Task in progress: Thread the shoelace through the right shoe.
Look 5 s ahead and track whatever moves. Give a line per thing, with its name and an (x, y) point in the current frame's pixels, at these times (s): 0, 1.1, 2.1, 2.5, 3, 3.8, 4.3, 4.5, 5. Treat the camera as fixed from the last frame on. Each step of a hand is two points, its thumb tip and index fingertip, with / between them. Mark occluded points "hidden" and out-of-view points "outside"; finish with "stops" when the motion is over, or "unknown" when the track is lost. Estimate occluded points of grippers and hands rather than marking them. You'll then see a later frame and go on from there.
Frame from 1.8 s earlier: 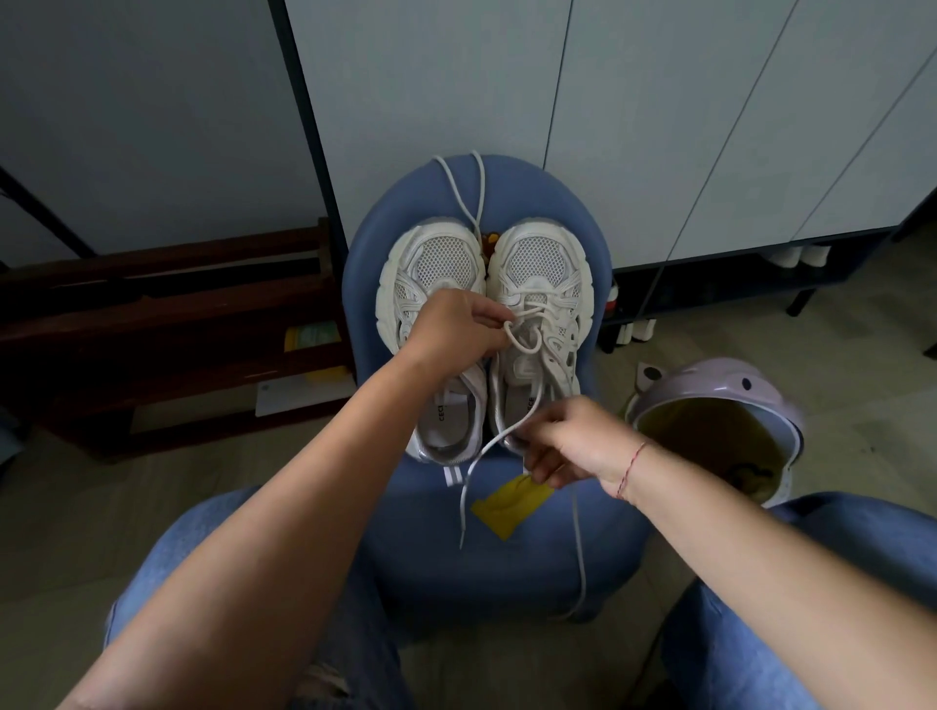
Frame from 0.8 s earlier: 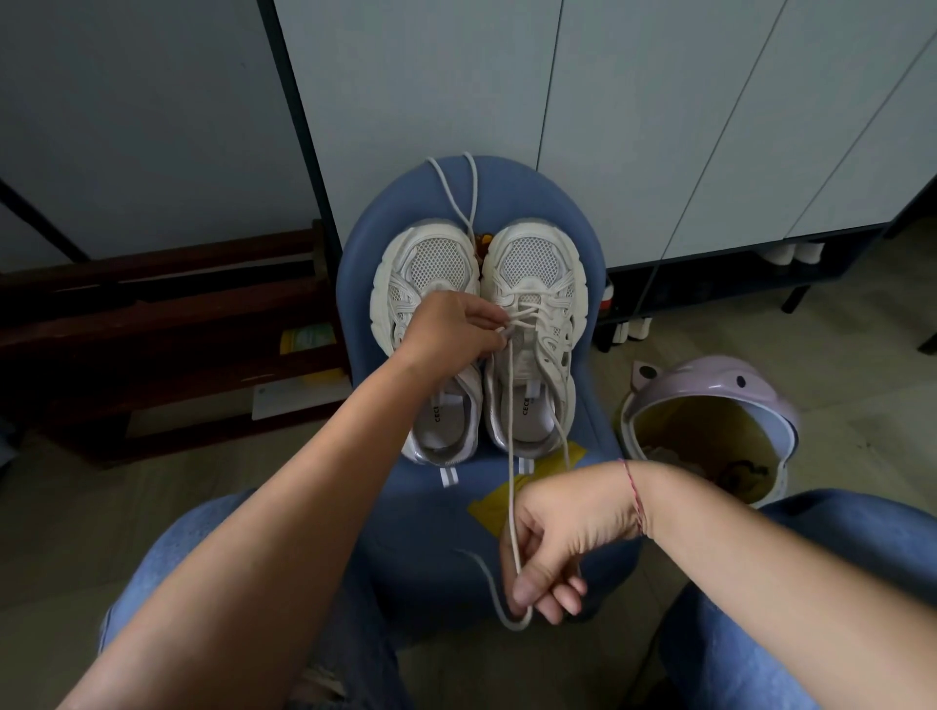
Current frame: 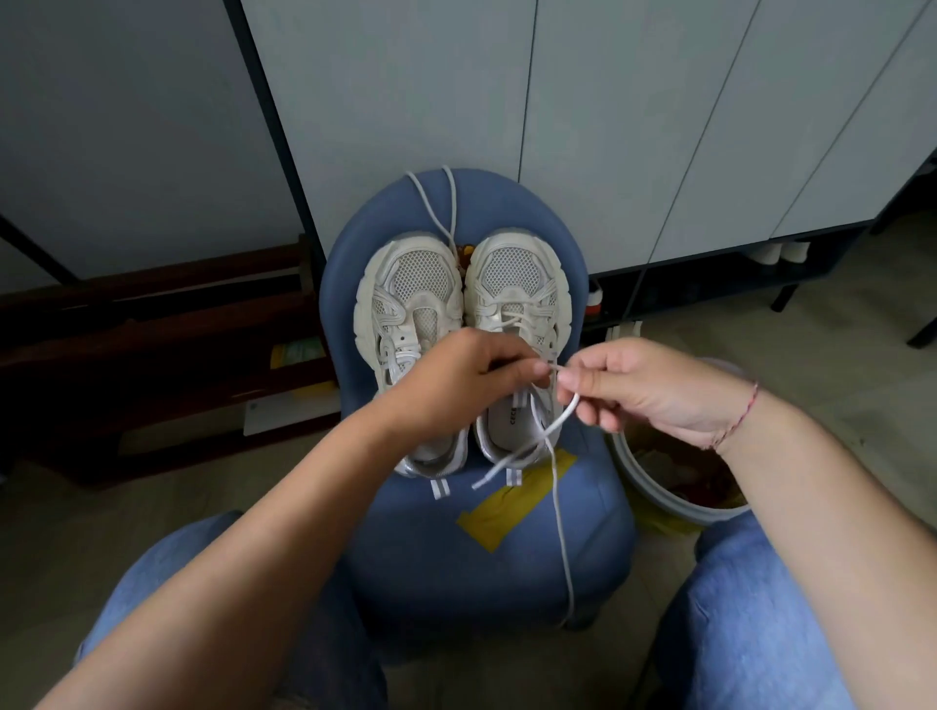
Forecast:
white shoelace: (545, 384) (531, 349) (500, 339) (501, 330) stops
left hand: (539, 363)/(539, 384) (513, 327)/(500, 358) (486, 323)/(491, 340) (481, 319)/(484, 334) (482, 325)/(473, 337) (485, 333)/(490, 322) (477, 336)/(481, 339) (484, 329)/(488, 331) (476, 330)/(479, 339)
right hand: (553, 375)/(560, 402) (567, 352)/(559, 363) (515, 386)/(509, 381) (502, 373)/(500, 354) (518, 355)/(507, 336) (532, 355)/(510, 349) stops

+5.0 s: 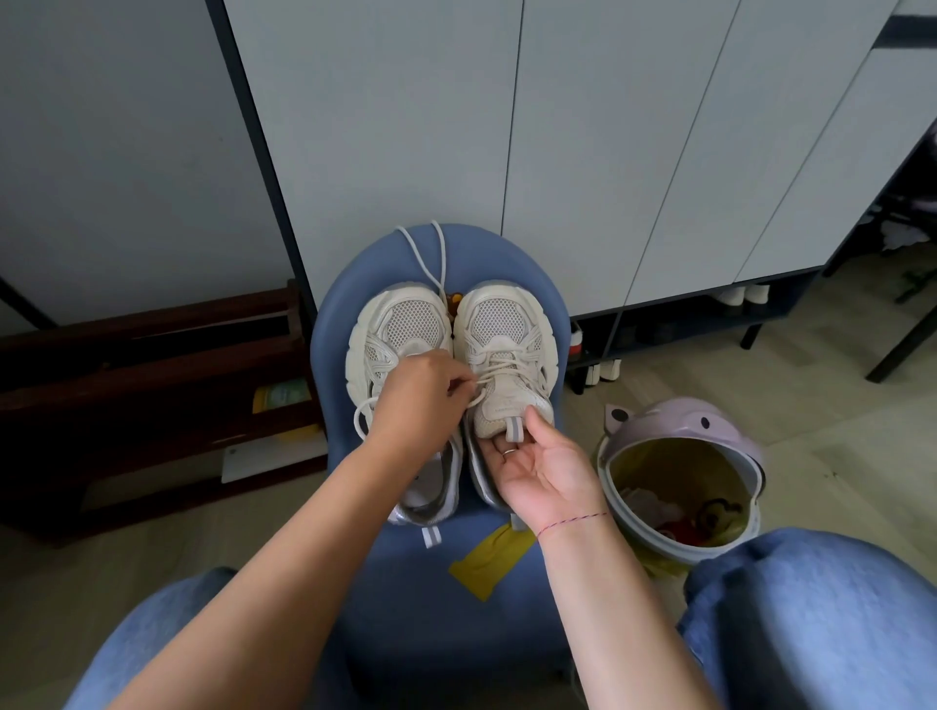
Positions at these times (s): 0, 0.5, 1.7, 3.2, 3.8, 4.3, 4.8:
left hand: (465, 376)/(469, 384) (477, 372)/(481, 371) (482, 398)/(503, 432) (507, 381)/(525, 391) (526, 410)/(525, 399) (514, 405)/(529, 400) (516, 406)/(526, 397)
right hand: (517, 400)/(492, 392) (519, 401)/(497, 394) (522, 398)/(496, 414) (509, 376)/(512, 379) (520, 380)/(514, 367) (515, 380)/(515, 382) (516, 382)/(511, 367)

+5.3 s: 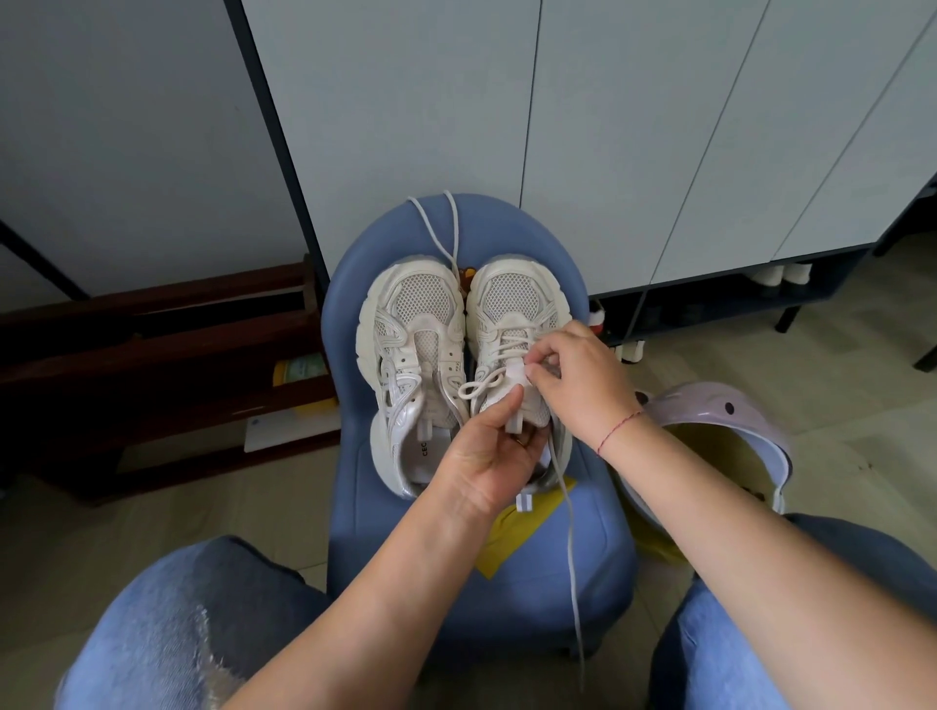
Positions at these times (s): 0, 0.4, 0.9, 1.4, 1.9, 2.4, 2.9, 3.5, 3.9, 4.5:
white shoelace: (515, 362) (555, 369) (526, 361) (547, 356) (545, 399) (567, 426) (538, 399) (532, 391) (534, 387) (529, 361)
left hand: (531, 390)/(539, 385) (529, 390)/(535, 384) (531, 394)/(542, 393) (534, 394)/(539, 394) (530, 406)/(540, 420) (567, 447)/(584, 470) (532, 400)/(556, 433) (522, 392)/(539, 423) (525, 391)/(545, 421) (485, 367)/(530, 390)
right hand: (527, 360)/(525, 361) (604, 328)/(592, 324) (527, 361)/(525, 356) (585, 338)/(576, 344) (549, 470)/(552, 490) (571, 428)/(560, 431) (545, 401)/(540, 415) (533, 393)/(524, 393) (545, 393)/(525, 369) (539, 358)/(534, 356)

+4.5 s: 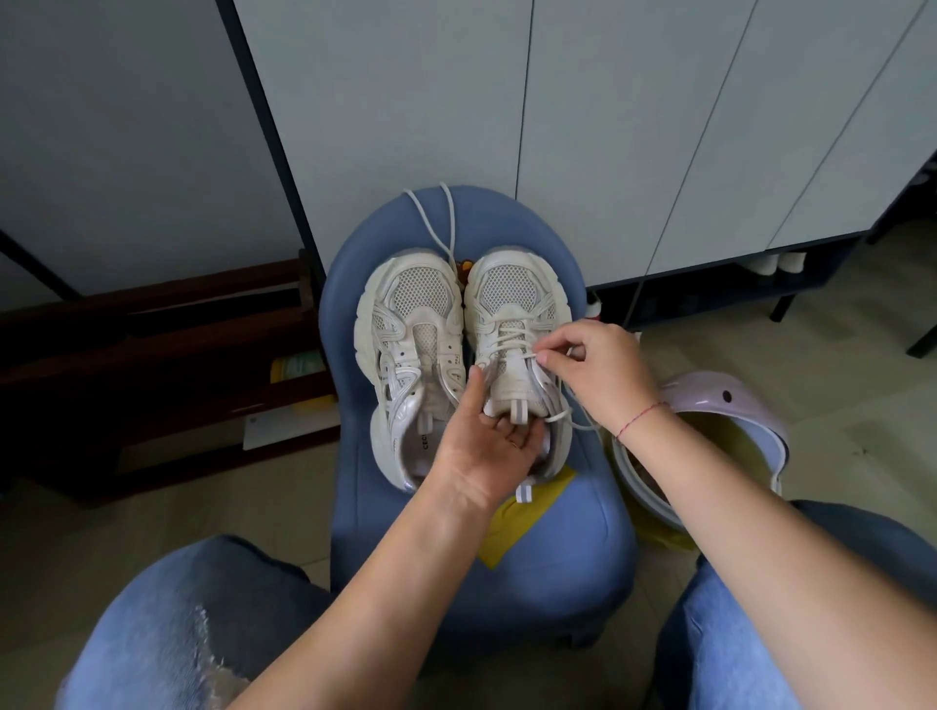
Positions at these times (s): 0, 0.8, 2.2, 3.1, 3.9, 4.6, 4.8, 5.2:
white shoelace: (529, 353) (522, 346) (516, 350) (512, 349) (499, 351) stops
left hand: (485, 359)/(530, 382) (482, 367)/(523, 381) (485, 360)/(496, 385) (459, 340)/(462, 344) (425, 325)/(427, 335) (479, 347)/(475, 352) (462, 333)/(460, 341) (434, 321)/(436, 327)
right hand: (538, 350)/(534, 348) (524, 350)/(523, 347) (515, 383)/(494, 382) (510, 392)/(496, 392) (512, 393)/(500, 394) (511, 392)/(496, 392) (510, 393)/(498, 391) (510, 394)/(504, 398)

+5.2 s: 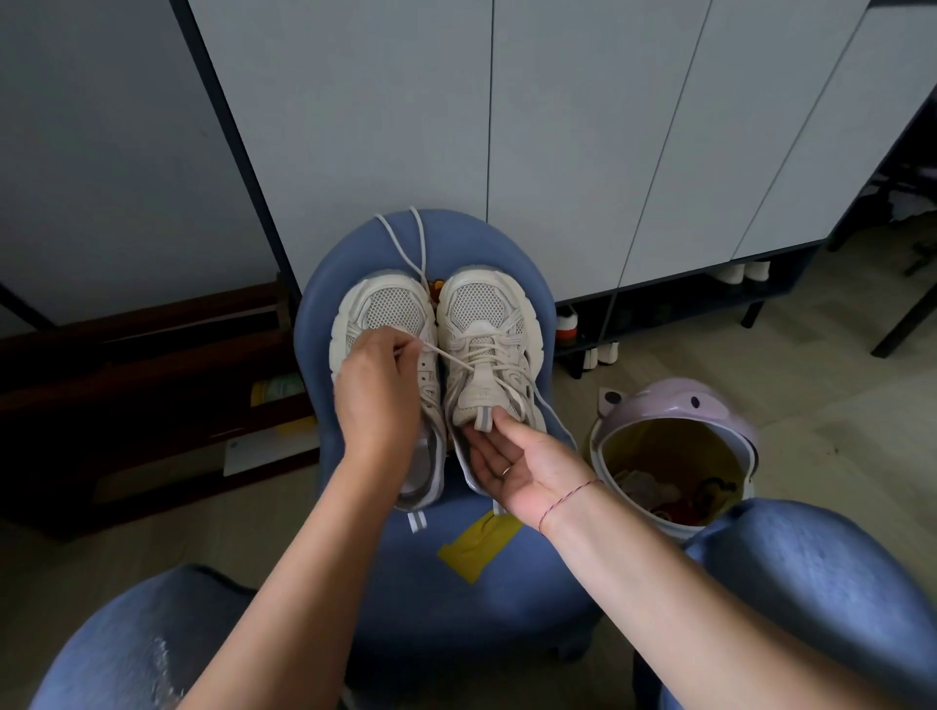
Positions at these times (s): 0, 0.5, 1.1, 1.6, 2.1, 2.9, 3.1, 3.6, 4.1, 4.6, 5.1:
white shoelace: (468, 365) (451, 362) (473, 362) (465, 369) (466, 360) (483, 341) (460, 352) (476, 338) (480, 339) (466, 329) (471, 344)
left hand: (405, 339)/(407, 345) (321, 324)/(324, 326) (445, 358)/(438, 366) (445, 364)/(437, 371) (451, 353)/(456, 357) (435, 358)/(440, 371) (441, 353)/(441, 372) (444, 365)/(449, 369) (453, 385)/(449, 386) (423, 355)/(420, 356) (441, 373)/(436, 366)
right hand: (482, 408)/(476, 412) (485, 410)/(481, 412) (486, 409)/(480, 413) (489, 405)/(500, 452) (470, 359)/(464, 357) (524, 308)/(508, 305) (466, 350)/(448, 313) (495, 316)/(488, 312) (513, 299)/(503, 292) (508, 323)/(500, 323) (460, 387)/(456, 406)

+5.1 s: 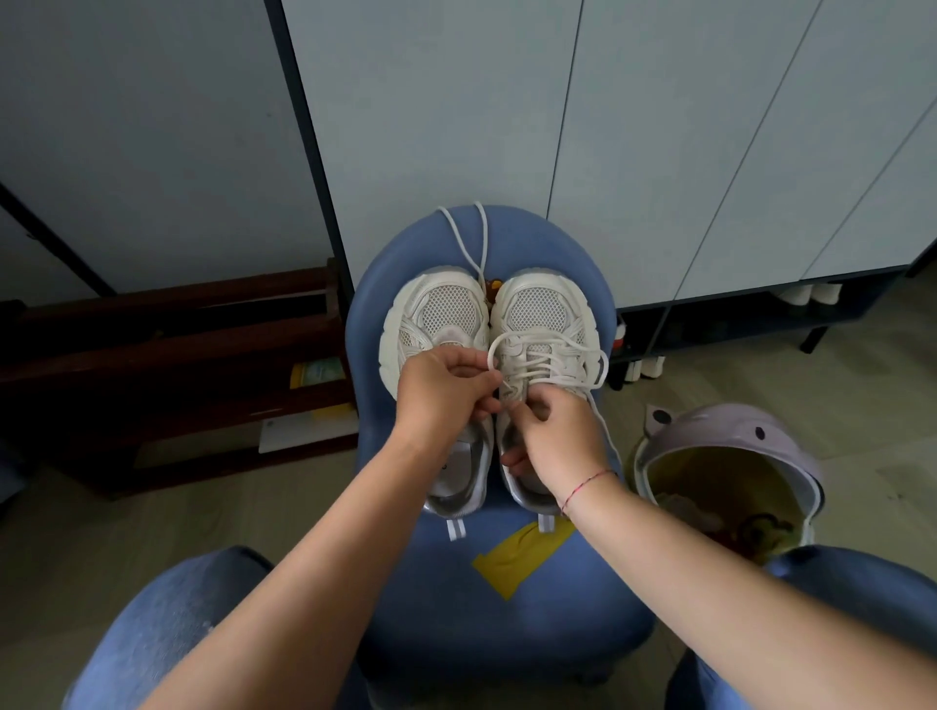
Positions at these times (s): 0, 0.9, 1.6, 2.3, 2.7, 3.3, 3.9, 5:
white shoelace: (530, 351) (532, 361) (525, 383) (531, 378) (515, 403) (515, 397) (517, 395) (551, 408)
left hand: (495, 378)/(491, 371) (511, 378)/(508, 381) (505, 393)/(500, 382) (509, 392)/(504, 380) (508, 393)/(503, 383) (508, 394)/(503, 383) (509, 393)/(503, 387) (546, 364)/(546, 383)
right hand: (514, 395)/(508, 414) (534, 395)/(504, 396) (532, 486)/(519, 496) (519, 423)/(507, 438) (510, 533)/(505, 548) (508, 462)/(504, 481) (500, 482)/(487, 501) (557, 393)/(569, 411)

